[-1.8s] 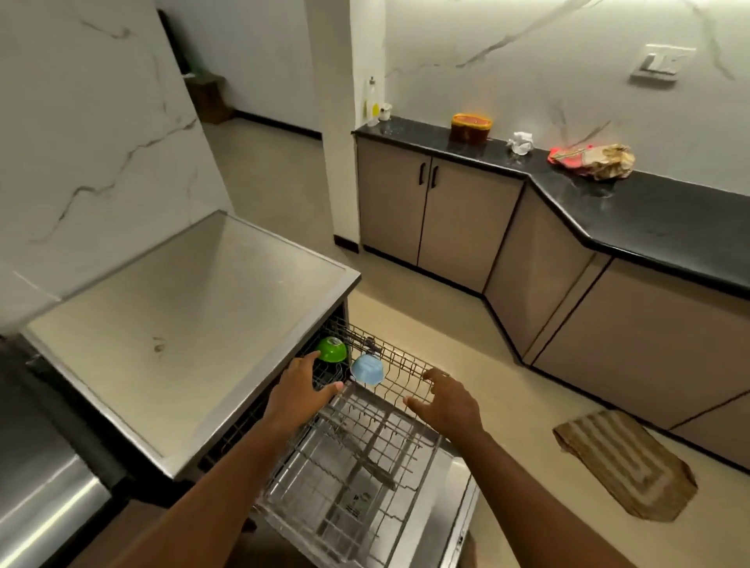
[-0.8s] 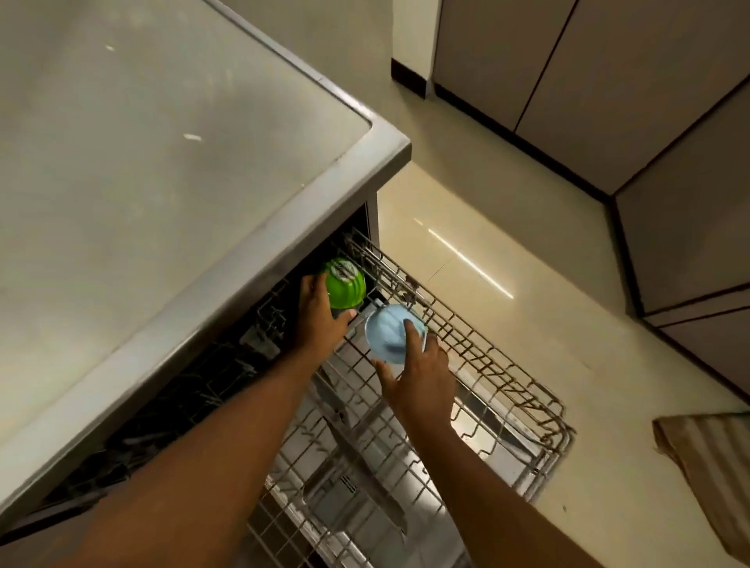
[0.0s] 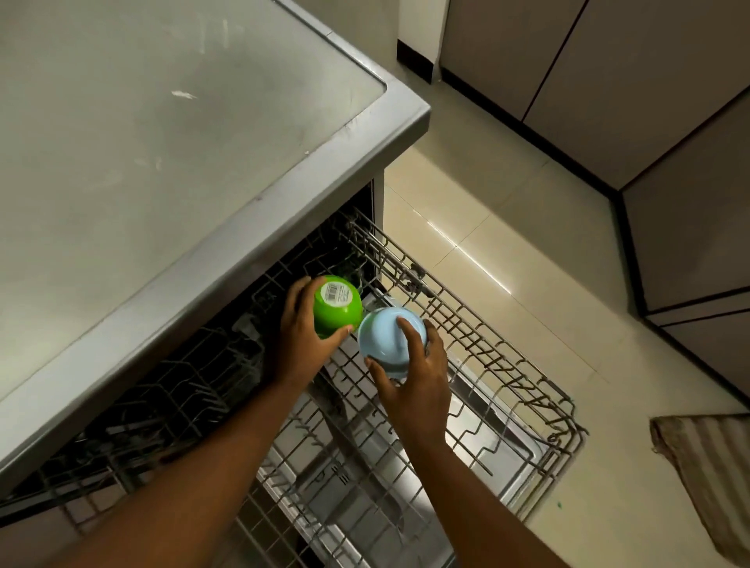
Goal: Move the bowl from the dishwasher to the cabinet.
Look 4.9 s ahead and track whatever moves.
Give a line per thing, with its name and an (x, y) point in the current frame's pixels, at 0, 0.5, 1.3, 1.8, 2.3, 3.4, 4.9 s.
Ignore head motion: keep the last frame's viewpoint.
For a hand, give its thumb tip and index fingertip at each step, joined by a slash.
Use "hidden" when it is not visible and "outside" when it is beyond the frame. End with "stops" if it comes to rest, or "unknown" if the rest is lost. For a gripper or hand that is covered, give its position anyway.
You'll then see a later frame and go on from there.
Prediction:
green bowl: (336, 305) (343, 385) hidden hidden hidden hidden hidden
light blue bowl: (391, 338) (434, 396) hidden hidden hidden hidden hidden
left hand: (349, 331)/(322, 282) (360, 413)/(316, 365) unknown
right hand: (368, 362)/(404, 320) (410, 430)/(446, 367) unknown

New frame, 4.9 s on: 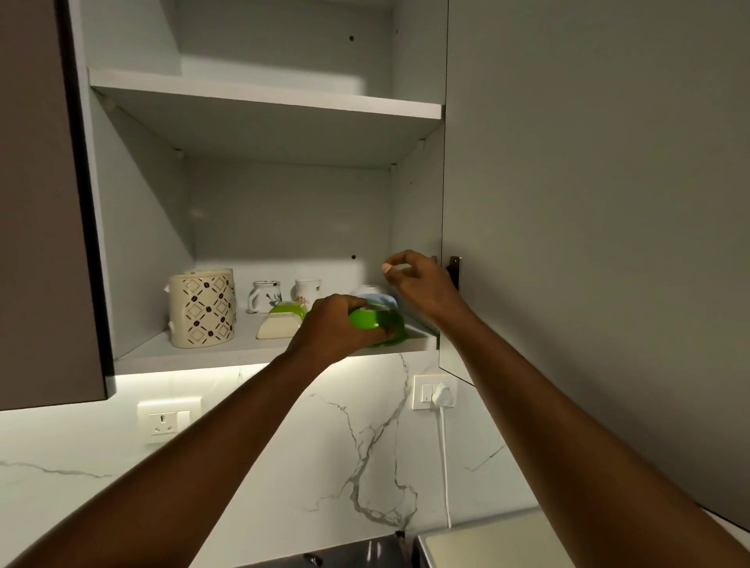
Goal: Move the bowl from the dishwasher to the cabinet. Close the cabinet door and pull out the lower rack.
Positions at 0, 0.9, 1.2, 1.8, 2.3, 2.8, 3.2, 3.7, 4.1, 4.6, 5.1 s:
green bowl: (376, 323) (332, 320) (323, 319) stops
brown cabinet door with a drawing: (604, 211) (604, 211) (604, 211) (604, 211) (604, 211) (604, 211) (604, 211) (604, 211) (604, 211) (604, 211) (622, 102)
left hand: (393, 328)/(369, 303) (345, 329)/(323, 304) (337, 329)/(316, 306) (329, 307)/(312, 275) (323, 334)/(309, 296) (353, 397)/(323, 338) (391, 541)/(324, 418) outside/(252, 536) unknown
right hand: (386, 263)/(386, 262) (342, 320)/(344, 308) (331, 323)/(334, 307) (338, 298)/(351, 285) (352, 313)/(379, 290) (424, 355)/(453, 323) (553, 463)/(578, 391) outside unknown

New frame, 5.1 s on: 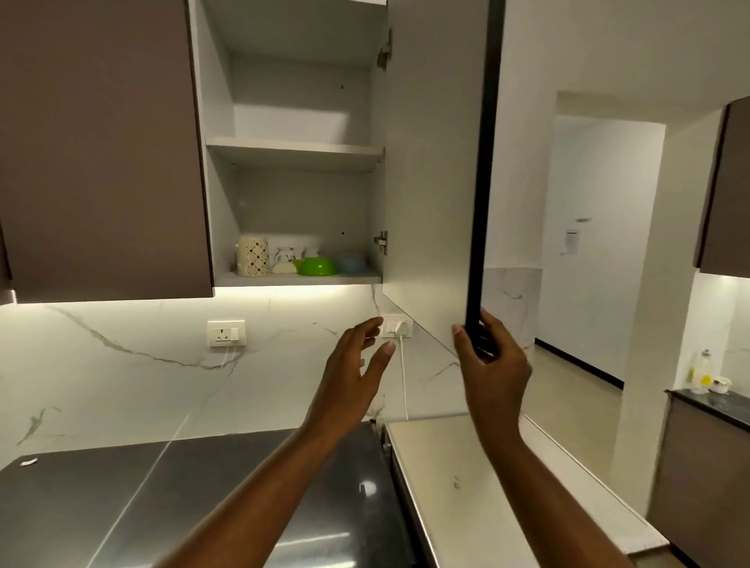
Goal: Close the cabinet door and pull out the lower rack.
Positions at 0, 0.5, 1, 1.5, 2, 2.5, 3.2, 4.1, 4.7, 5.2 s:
brown cabinet door with a drawing: (439, 164) (351, 177) (310, 188) (302, 190) (297, 196) (286, 203) (286, 203) hidden hidden hidden
left hand: (392, 347)/(382, 318) (290, 326)/(288, 303) (210, 311)/(213, 307) (207, 298)/(212, 300) (212, 296)/(220, 297) (214, 296)/(222, 299) (317, 392)/(315, 376) outside outside outside
right hand: (457, 331)/(476, 308) (286, 345)/(310, 305) (222, 333)/(226, 296) (233, 324)/(218, 288) (229, 327)/(223, 288) (222, 330)/(222, 290) (337, 400)/(345, 382) outside outside outside

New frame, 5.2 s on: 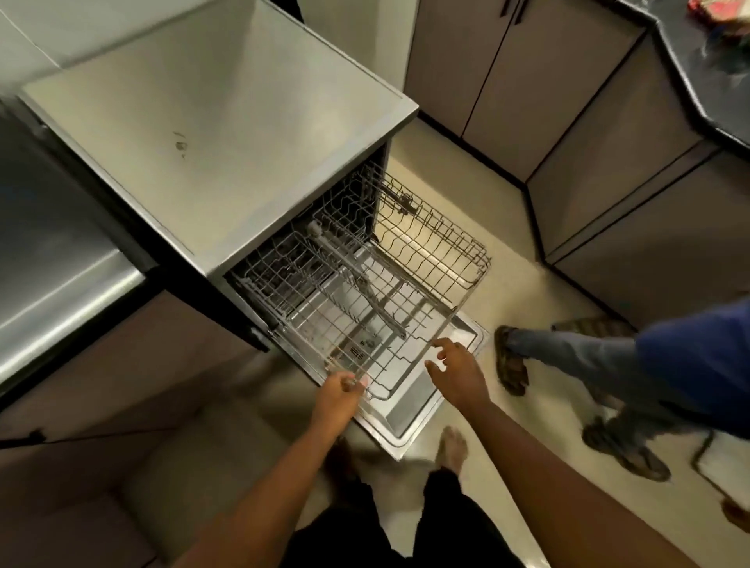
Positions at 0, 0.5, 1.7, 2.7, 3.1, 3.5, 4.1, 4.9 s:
upper dishwasher rack: (363, 285) (367, 282) (343, 254) (314, 231) (315, 223) (308, 224) stops
lower dishwasher rack: hidden hidden (319, 249) (319, 249) (319, 249) (319, 249) (309, 249) (323, 265)
left hand: (367, 382)/(359, 380) (421, 386)/(425, 398) (352, 330)/(354, 328) (281, 270)/(283, 273) (271, 261)/(275, 260) (308, 275)/(297, 276) (319, 288)/(298, 275) (358, 308)/(343, 296)
right hand: (426, 362)/(431, 344) (449, 324)/(462, 318) (401, 274)/(399, 279) (337, 221)/(337, 225) (328, 213)/(329, 220) (341, 242)/(346, 233) (335, 269)/(319, 251) (372, 301)/(354, 288)

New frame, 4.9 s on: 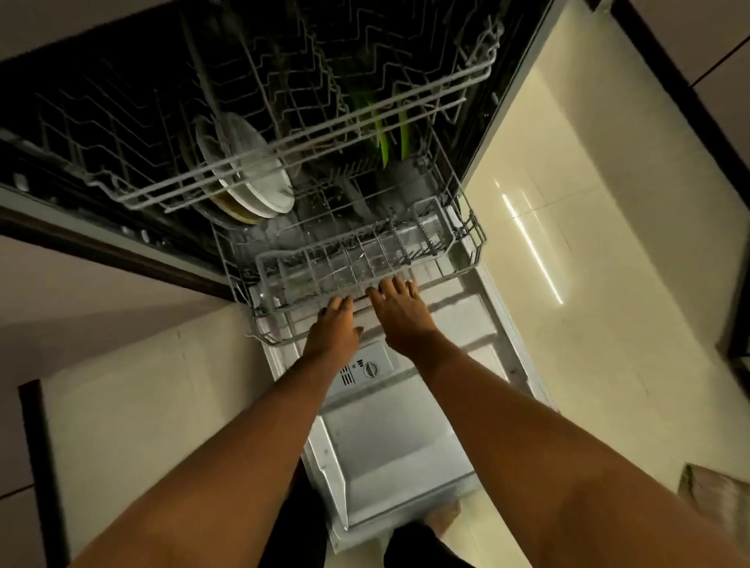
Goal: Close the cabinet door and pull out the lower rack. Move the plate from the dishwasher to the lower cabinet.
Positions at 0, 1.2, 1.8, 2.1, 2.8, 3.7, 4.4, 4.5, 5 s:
lower dishwasher rack: (340, 223) (393, 350) (394, 342) stops
white plate: (232, 173) (232, 173) (232, 173) (232, 173) (232, 173) (259, 300) (267, 327) (258, 339) (161, 401)
white plate: (258, 164) (258, 164) (258, 164) (258, 164) (258, 164) (258, 164) (258, 164) (258, 164) (269, 299)
left hand: (360, 324)/(347, 291) (445, 530)/(421, 472) (444, 536)/(426, 488) (443, 521)/(423, 472) (266, 404)/(268, 390) (286, 322)/(279, 315) (248, 351)/(250, 342) (226, 376)/(229, 358) (90, 439)/(119, 422)
right hand: (390, 320)/(370, 284) (469, 525)/(447, 464) (472, 530)/(457, 471) (477, 503)/(464, 457) (341, 381)/(347, 363) (316, 346)/(319, 328) (357, 351)/(347, 338) (353, 353)/(342, 341) (260, 337)/(277, 318)

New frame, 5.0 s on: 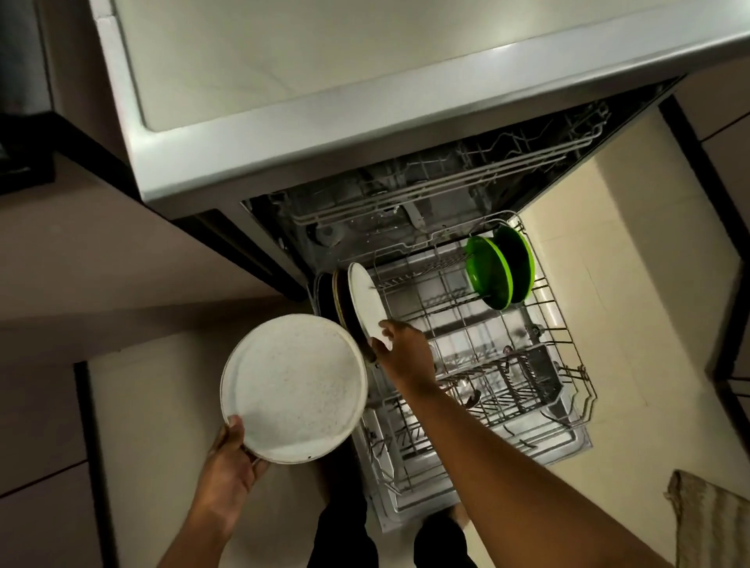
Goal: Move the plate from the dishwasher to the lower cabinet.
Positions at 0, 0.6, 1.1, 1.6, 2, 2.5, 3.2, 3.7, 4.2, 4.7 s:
white plate: (294, 388) (293, 375) (334, 389) (343, 406) (303, 403) (263, 409) (287, 403) (344, 407) (352, 400) (289, 429)
white plate: (367, 305) (369, 307) (388, 342) (351, 387) (308, 395) (267, 405) (292, 398) (336, 410) (356, 393) (294, 423)
tan speckled plate: (341, 300) (341, 300) (341, 300) (341, 300) (341, 300) (349, 304) (361, 312) (387, 374) (366, 396) (302, 421)
left hand: (239, 416)/(250, 404) (232, 395)/(248, 384) (291, 390)/(307, 381) (253, 423)/(302, 407) (211, 420)/(241, 403) (157, 425)/(191, 409) (192, 401)/(222, 395) (260, 400)/(289, 395) (245, 413)/(300, 397) (196, 429)/(233, 419)
right hand: (371, 338)/(380, 322) (377, 332)/(376, 338) (393, 404)/(384, 388) (361, 482)/(343, 469) (320, 486)/(307, 469) (335, 338)/(348, 320) (361, 343)/(364, 334) (387, 460)/(372, 433) (358, 507)/(340, 492) (350, 373)/(353, 363)

